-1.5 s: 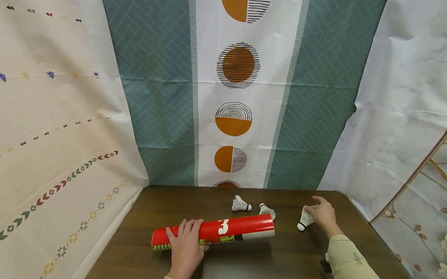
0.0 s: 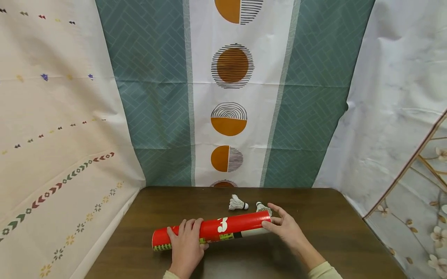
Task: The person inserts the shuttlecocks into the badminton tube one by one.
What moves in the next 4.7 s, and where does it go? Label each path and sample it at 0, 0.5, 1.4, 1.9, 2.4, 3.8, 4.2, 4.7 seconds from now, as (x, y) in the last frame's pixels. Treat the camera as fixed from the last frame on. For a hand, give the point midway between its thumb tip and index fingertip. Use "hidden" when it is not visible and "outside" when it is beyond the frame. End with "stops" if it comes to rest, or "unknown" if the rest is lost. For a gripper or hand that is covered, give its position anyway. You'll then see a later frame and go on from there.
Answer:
white feather shuttlecock: (263, 208) (263, 208) (262, 211) (278, 203) (268, 211) hidden hidden hidden
right hand: (263, 213) (260, 216) (264, 203) (281, 203) (272, 206) (256, 210) (263, 203) (239, 197)

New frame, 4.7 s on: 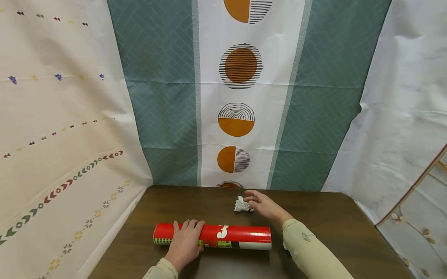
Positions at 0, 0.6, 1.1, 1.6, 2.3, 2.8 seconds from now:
white feather shuttlecock: (242, 205) (246, 206) (287, 224) (281, 228) hidden hidden
right hand: (245, 199) (243, 196) (280, 207) (282, 216) (265, 216) (266, 215)

